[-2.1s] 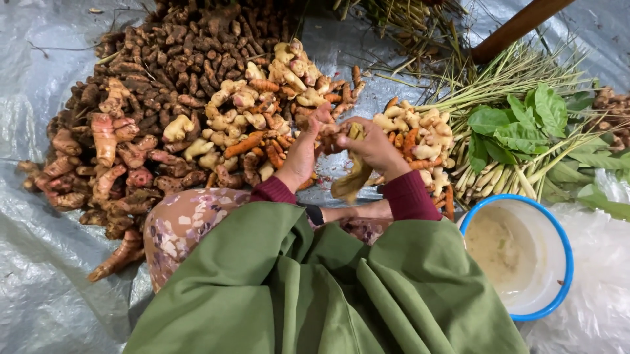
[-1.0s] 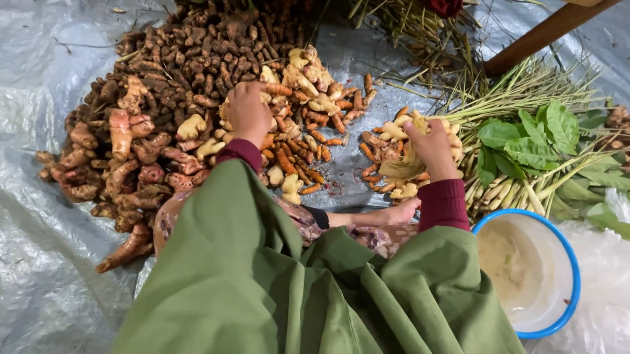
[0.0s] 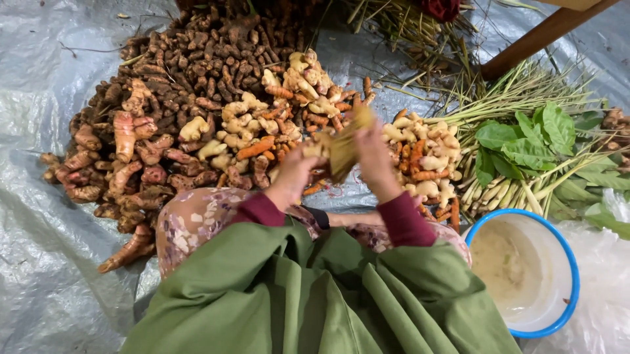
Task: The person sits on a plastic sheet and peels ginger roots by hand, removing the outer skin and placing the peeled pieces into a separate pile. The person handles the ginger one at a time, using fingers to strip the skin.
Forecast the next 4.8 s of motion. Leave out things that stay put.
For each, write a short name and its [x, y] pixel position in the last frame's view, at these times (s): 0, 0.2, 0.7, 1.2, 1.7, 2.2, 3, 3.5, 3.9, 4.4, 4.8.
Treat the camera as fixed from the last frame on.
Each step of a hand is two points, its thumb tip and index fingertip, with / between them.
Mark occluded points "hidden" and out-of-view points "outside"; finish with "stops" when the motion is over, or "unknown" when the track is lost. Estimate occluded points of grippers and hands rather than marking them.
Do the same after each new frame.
yellowish wiping cloth: [346, 146] [323, 143] [359, 152] [351, 164] [345, 158] [330, 156] [357, 160] [334, 155] [349, 156] [338, 164] [343, 156]
pale ginger piece: [317, 148] [316, 160] [337, 153] [341, 154] [338, 151] [319, 161] [339, 164] [323, 159] [327, 154] [329, 154] [328, 149]
left hand: [325, 158]/[325, 147] [321, 174]/[326, 151] [340, 171]/[337, 142] [328, 149]/[340, 147] [336, 150]/[342, 145] [314, 137]/[319, 155] [342, 152]/[345, 155] [320, 135]/[320, 151] [306, 132]/[326, 151] [327, 150]/[328, 159] [321, 138]/[317, 150]
right hand: [361, 126]/[364, 108] [325, 148]/[329, 140] [374, 117]/[361, 120] [362, 128]/[351, 138] [339, 130]/[341, 135] [329, 151]/[324, 121] [370, 122]/[357, 130] [332, 137]/[338, 142] [354, 126]/[338, 132] [326, 139]/[335, 148] [337, 141]/[330, 135]

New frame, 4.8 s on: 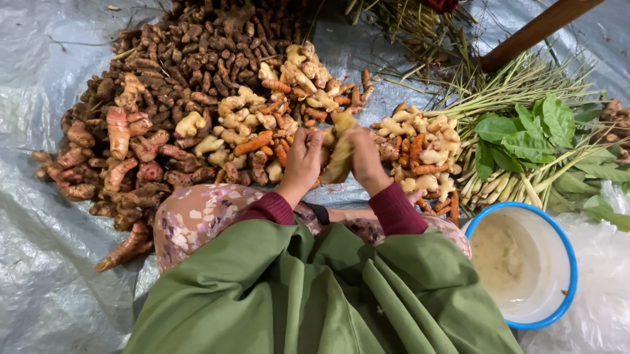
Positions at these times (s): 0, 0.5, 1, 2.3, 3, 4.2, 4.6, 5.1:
yellowish wiping cloth: [341, 150] [350, 157] [340, 152] [337, 144] [328, 145] [359, 154] [423, 144] [434, 153]
pale ginger piece: [326, 144] [336, 145] [326, 162] [316, 141] [316, 143] [329, 149] [370, 146] [425, 141]
left hand: [318, 133]/[315, 144] [329, 139]/[325, 148] [331, 134]/[333, 145] [301, 131]/[317, 127] [313, 140]/[322, 136] [336, 148]/[338, 117] [277, 115]/[279, 104] [301, 173]/[301, 169]
right hand: [334, 136]/[328, 129] [352, 123]/[347, 136] [347, 130]/[342, 133] [336, 133]/[339, 125] [328, 134]/[331, 126] [349, 147]/[352, 134] [417, 119]/[433, 126] [439, 129]/[456, 135]

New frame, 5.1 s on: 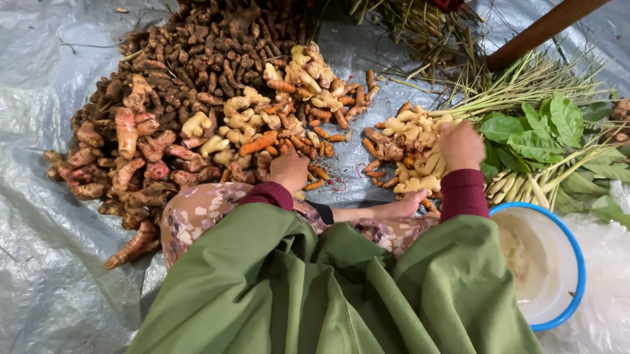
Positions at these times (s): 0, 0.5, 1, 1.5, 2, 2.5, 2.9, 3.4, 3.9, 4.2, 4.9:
yellowish wiping cloth: [436, 152] [469, 132] [407, 137] [343, 166] [370, 161] [360, 161] [325, 152] [341, 157] [356, 160] [336, 162] [356, 153]
pale branched ginger piece: [298, 192] [308, 160] [321, 114] [334, 138] [347, 150] [347, 151] [321, 126] [333, 137] [344, 149] [327, 153] [339, 149]
left hand: [302, 173]/[303, 169] [301, 172]/[299, 175] [318, 124]/[310, 124] [341, 153]/[340, 138] [350, 167]/[351, 144] [350, 169]/[350, 142] [310, 122]/[314, 121] [311, 136]/[332, 157] [356, 166]/[343, 138] [338, 158]/[328, 148] [351, 162]/[340, 144]
right hand: [440, 128]/[458, 134] [517, 123]/[489, 115] [433, 112]/[413, 109] [341, 135]/[336, 114] [378, 119]/[368, 130] [368, 118]/[354, 129] [322, 156]/[325, 140] [324, 150]/[321, 122] [368, 126]/[359, 140] [329, 149]/[322, 133] [360, 126]/[347, 122]

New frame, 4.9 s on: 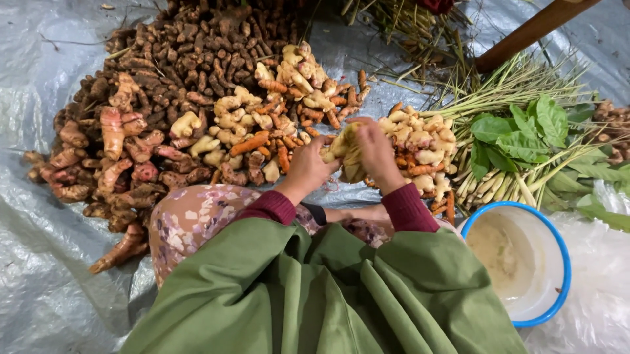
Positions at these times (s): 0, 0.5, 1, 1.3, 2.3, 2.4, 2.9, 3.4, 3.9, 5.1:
yellowish wiping cloth: [351, 152] [360, 149] [333, 164] [358, 162] [345, 144] [351, 145] [337, 160] [360, 158] [339, 161] [334, 152]
pale branched ginger piece: [335, 148] [332, 135] [342, 150] [347, 158] [331, 149] [339, 150] [330, 152] [332, 149] [331, 147] [317, 143]
left hand: [346, 162]/[335, 144] [333, 138]/[332, 137] [328, 143]/[330, 158] [337, 160]/[346, 158] [324, 141]/[325, 121] [329, 146]/[332, 121] [333, 139]/[333, 115] [329, 144]/[344, 146] [329, 145]/[334, 164] [312, 129]/[312, 141]
right hand: [356, 127]/[343, 122] [385, 115]/[372, 119] [338, 134]/[335, 130] [366, 124]/[359, 132] [328, 150]/[339, 126] [347, 129]/[346, 135] [345, 140]/[335, 137] [380, 128]/[335, 115] [338, 134]/[337, 131] [319, 155]/[331, 126]

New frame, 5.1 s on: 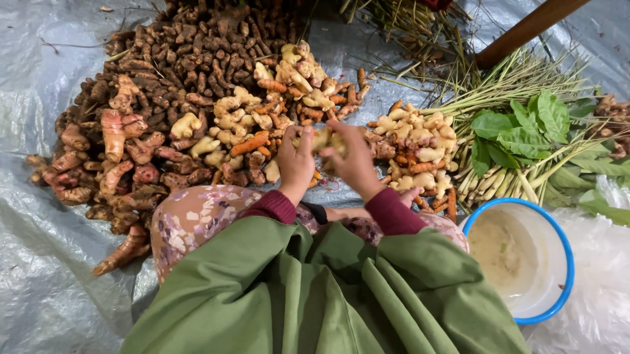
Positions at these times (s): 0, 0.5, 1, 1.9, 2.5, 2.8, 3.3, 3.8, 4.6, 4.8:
yellowish wiping cloth: [333, 149] [367, 155] [439, 137] [414, 131] [404, 128] [338, 139] [353, 141] [368, 133] [353, 136] [339, 140]
pale branched ginger piece: [315, 141] [338, 143] [427, 128] hidden hidden hidden hidden hidden hidden hidden
large knobby ginger piece: [230, 100] [230, 100] [230, 100] [248, 99] [282, 84] [292, 97] [309, 117] [326, 138] [340, 139] [336, 142]
left hand: [310, 127]/[310, 139] [325, 135]/[331, 128] [321, 136]/[326, 129] [253, 107]/[239, 103] [295, 107]/[292, 111] [324, 155]/[324, 159] [339, 143]/[332, 166] [320, 136]/[332, 157] [333, 136]/[337, 148] [323, 138]/[329, 148]
right hand: [317, 153]/[329, 123] [349, 145]/[349, 135] [426, 141]/[439, 127] [414, 120]/[421, 108] [434, 111]/[409, 116] [332, 143]/[346, 115] [370, 119]/[384, 117] [372, 122]/[382, 110] [359, 123]/[349, 119] [336, 142]/[336, 115]

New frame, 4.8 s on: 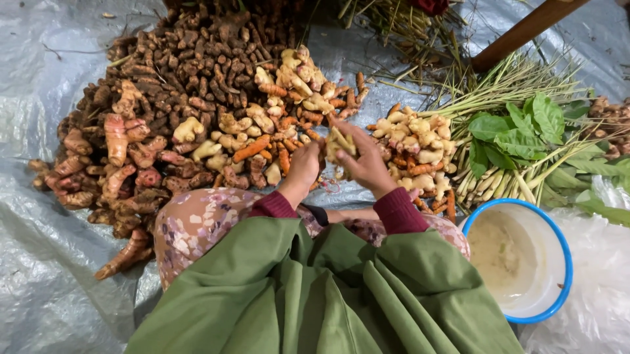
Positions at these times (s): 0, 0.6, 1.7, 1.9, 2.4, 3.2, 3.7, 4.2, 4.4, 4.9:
yellowish wiping cloth: [340, 146] [342, 149] [345, 153] [359, 159] [354, 157] [327, 143] [331, 146] [349, 161] [339, 152] [341, 160]
large knobby ginger piece: [338, 148] [328, 157] [334, 153] [340, 154] [343, 150] [316, 146] [318, 149] [334, 154] [321, 150] [330, 168]
left hand: [323, 143]/[330, 153] [332, 147]/[332, 161] [334, 154]/[327, 177] [324, 147]/[327, 166] [335, 147]/[341, 138] [300, 136]/[323, 157] [299, 137]/[321, 169] [316, 135]/[319, 133] [320, 140]/[320, 135] [326, 137]/[341, 143]
right hand: [337, 147]/[336, 120] [334, 143]/[340, 153] [350, 135]/[351, 142] [368, 127]/[361, 142] [362, 124]/[360, 134] [321, 146]/[329, 130] [318, 157]/[329, 133] [356, 126]/[346, 137] [328, 152]/[331, 129] [351, 132]/[346, 148]

